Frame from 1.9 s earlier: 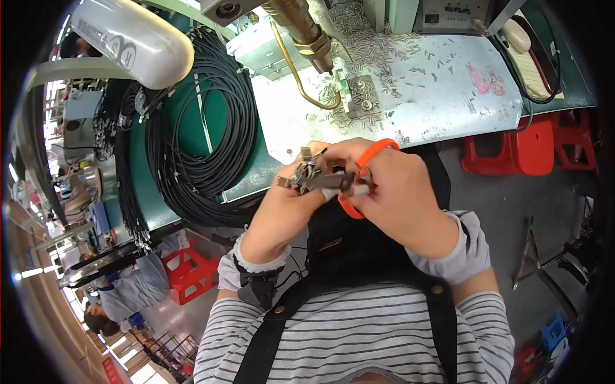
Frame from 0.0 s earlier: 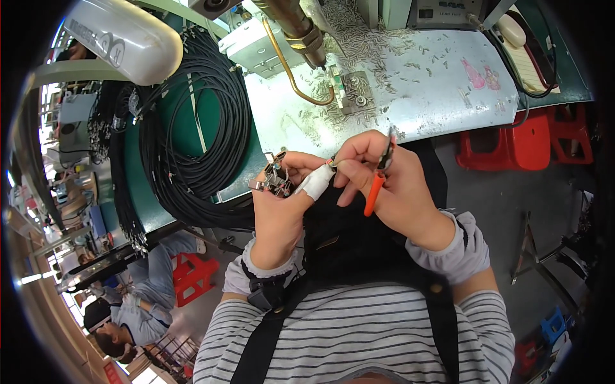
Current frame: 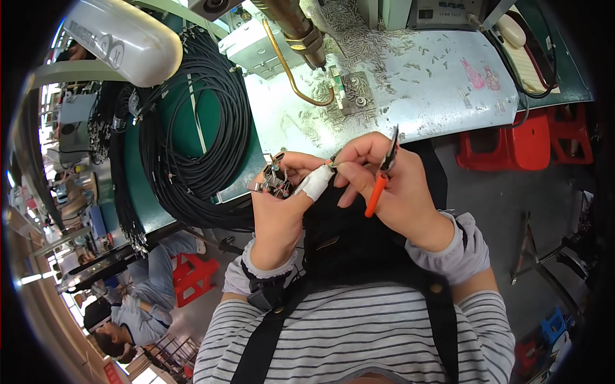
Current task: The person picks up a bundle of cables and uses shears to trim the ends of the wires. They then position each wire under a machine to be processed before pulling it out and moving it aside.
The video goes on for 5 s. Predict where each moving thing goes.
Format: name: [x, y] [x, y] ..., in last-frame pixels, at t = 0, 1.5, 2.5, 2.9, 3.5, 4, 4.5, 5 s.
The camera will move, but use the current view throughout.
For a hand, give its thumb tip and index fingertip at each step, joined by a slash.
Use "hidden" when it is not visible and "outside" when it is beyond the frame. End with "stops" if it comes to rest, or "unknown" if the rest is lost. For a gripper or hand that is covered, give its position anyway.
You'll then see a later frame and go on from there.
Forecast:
orange-handled shears: [383, 173] [360, 76] [391, 157] [401, 146] [379, 203] [372, 199] [389, 163] [358, 181]
bundle of black cables with metal connectors: [275, 180] [284, 103] [289, 175] [273, 166] [290, 169] [304, 187] [286, 170] [283, 174]
black cable with metal connector: hidden hidden [340, 158] [345, 171] [335, 164] [338, 161] [336, 158] [335, 150]
left hand: [324, 178]/[317, 162] [313, 97]/[306, 92] [327, 180]/[337, 159] [314, 153]/[318, 138] [323, 173]/[320, 157] [332, 182]/[328, 166] [331, 172]/[327, 160] [327, 165]/[318, 154]
right hand: [341, 170]/[347, 166] [344, 85]/[341, 89] [354, 153]/[356, 151] [363, 162]/[361, 169] [355, 166]/[341, 159] [350, 166]/[352, 159] [350, 157]/[348, 160] [340, 192]/[368, 189]

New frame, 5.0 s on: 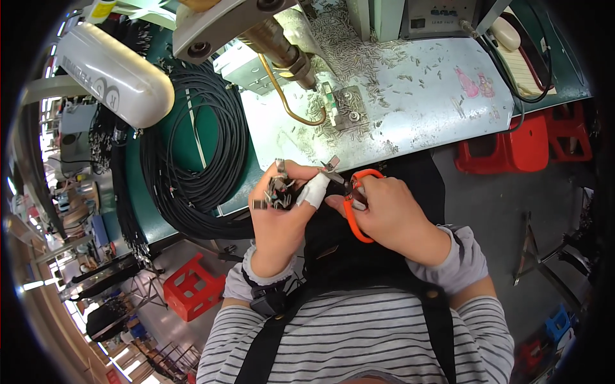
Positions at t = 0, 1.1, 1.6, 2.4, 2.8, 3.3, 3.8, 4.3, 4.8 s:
orange-handled shears: [354, 194] [351, 90] [405, 124] [359, 209] [373, 190] [371, 183] [350, 195] [363, 96] [353, 89]
bundle of black cables with metal connectors: [280, 190] [271, 112] [261, 169] [283, 194] [292, 202] [285, 197] [275, 194] [272, 110] [275, 111]
black cable with metal connector: [330, 166] [320, 111] [364, 148] hidden hidden hidden hidden hidden hidden
left hand: [322, 181]/[313, 170] [310, 111]/[307, 104] [297, 160]/[304, 143] [322, 187]/[317, 169] [327, 190]/[319, 172] [324, 192]/[317, 177] [316, 183]/[311, 173] [309, 107]/[305, 103] [307, 107]/[307, 105]
right hand: [336, 205]/[364, 201] [336, 103]/[336, 105] [378, 124]/[385, 117] [342, 183]/[336, 168] [341, 179]/[341, 168] [341, 176]/[339, 171] [337, 198]/[361, 196] [342, 96]/[349, 106] [333, 100]/[338, 106]

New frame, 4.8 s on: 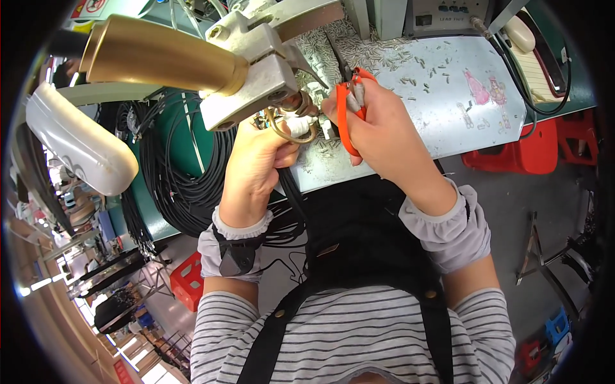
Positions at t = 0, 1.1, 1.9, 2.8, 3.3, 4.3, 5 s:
orange-handled shears: [350, 94] [357, 233] [352, 218] [360, 203] [381, 155] [358, 101] [382, 194]
bundle of black cables with metal connectors: [267, 121] [272, 197] [281, 197] [275, 213] [264, 135] [264, 131] [258, 203]
left hand: [300, 116]/[300, 112] [305, 197]/[314, 178] [323, 198]/[316, 185] [317, 203]/[309, 187] [300, 125]/[301, 120] [306, 129]/[306, 123] [313, 200]/[307, 183]
right hand: [327, 108]/[335, 112] [346, 185]/[340, 181] [341, 183]/[337, 180] [344, 211]/[363, 200] [348, 163]/[360, 167] [340, 113]/[340, 116] [342, 186]/[341, 188]

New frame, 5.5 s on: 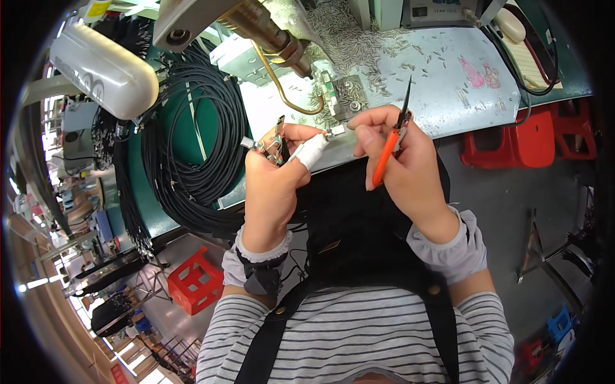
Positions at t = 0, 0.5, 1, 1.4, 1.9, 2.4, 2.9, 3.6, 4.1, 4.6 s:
orange-handled shears: [395, 136] [375, 161] [375, 218] [373, 214] [383, 211] [386, 140] [393, 83] [353, 72] stops
bundle of black cables with metal connectors: [271, 148] [288, 163] [282, 172] [280, 179] [279, 181] [278, 174] [273, 104] [264, 101] [262, 97] [267, 102]
left hand: [318, 150]/[316, 139] [308, 169]/[318, 157] [297, 186]/[314, 166] [302, 193]/[315, 177] [313, 196]/[320, 186] [324, 180]/[326, 170] [306, 103]/[310, 98] [309, 102]/[305, 100] stops
right hand: [361, 134]/[359, 138] [338, 156]/[345, 153] [350, 236]/[378, 245] [359, 232]/[390, 246] [375, 235]/[410, 241] [348, 157]/[351, 166] [365, 84]/[367, 87] [326, 81]/[347, 93] stops

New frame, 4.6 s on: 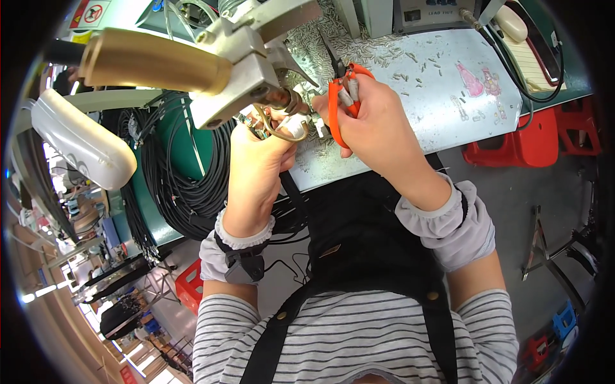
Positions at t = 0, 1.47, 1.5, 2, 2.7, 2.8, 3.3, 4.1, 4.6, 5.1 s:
orange-handled shears: [342, 86] [369, 174] [368, 187] [374, 207] [370, 205] [357, 210] [372, 176] [342, 92] [381, 126] [371, 213]
bundle of black cables with metal connectors: [258, 124] [280, 218] [277, 214] [276, 221] [272, 216] [269, 219] [260, 148] [260, 123] [256, 174] [273, 210]
black cable with metal connector: hidden [325, 195] [327, 195] [320, 191] [323, 190] [321, 190] [313, 129] [310, 121] [316, 146] hidden
left hand: [300, 119]/[293, 117] [313, 203]/[317, 194] [312, 202]/[315, 195] [320, 206]/[304, 190] [315, 208]/[309, 190] [311, 208]/[304, 191] [301, 140]/[299, 134] [299, 120]/[289, 119] [299, 161]/[302, 150] [318, 194]/[314, 178]
right hand: [315, 102]/[335, 109] [335, 191]/[335, 183] [334, 193]/[335, 182] [332, 209]/[329, 191] [330, 208]/[341, 203] [334, 218]/[353, 209] [343, 177]/[354, 189] [331, 109]/[331, 111] [358, 133]/[367, 128] [337, 196]/[342, 177]

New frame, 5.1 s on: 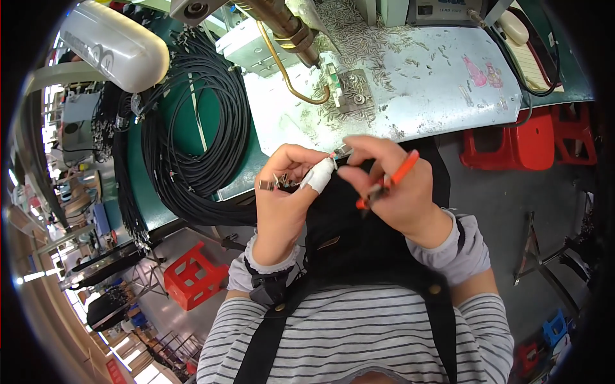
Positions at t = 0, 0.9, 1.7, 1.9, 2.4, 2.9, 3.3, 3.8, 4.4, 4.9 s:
orange-handled shears: [382, 187] [382, 168] [373, 78] [360, 68] [356, 69] [431, 117] [379, 140] [390, 194] [378, 217] [368, 187]
bundle of black cables with metal connectors: [280, 182] [280, 184] [273, 98] [274, 93] [273, 94] [248, 156] [293, 187] [278, 189] [286, 195] [278, 194]
black cable with metal connector: [336, 156] [333, 156] [327, 85] [324, 88] [323, 92] [363, 130] hidden hidden hidden hidden
left hand: [327, 168]/[324, 151] [326, 172]/[320, 154] [316, 93]/[313, 85] [312, 92]/[307, 86] [311, 95]/[304, 87] [274, 131]/[292, 119] [333, 166]/[341, 151] [326, 179]/[324, 160] [332, 183]/[328, 166] [327, 180]/[321, 162]
right hand: [348, 169]/[354, 149] [343, 164]/[350, 166] [349, 82]/[354, 91] [340, 77]/[343, 84] [337, 81]/[342, 87] [397, 106]/[401, 104] [355, 152]/[352, 134] [357, 173]/[348, 159] [358, 181]/[354, 161] [346, 200]/[371, 185]

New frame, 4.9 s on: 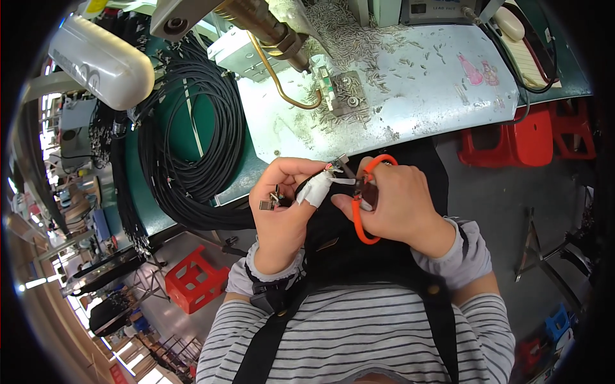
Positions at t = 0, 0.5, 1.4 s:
orange-handled shears: [365, 190] [367, 187] [350, 76]
bundle of black cables with metal connectors: [275, 200] [272, 168] [264, 105]
left hand: [323, 184]/[317, 166] [316, 153]/[315, 139] [305, 101]/[299, 102]
right hand: [343, 204]/[368, 187] [339, 188]/[362, 195] [336, 86]/[338, 92]

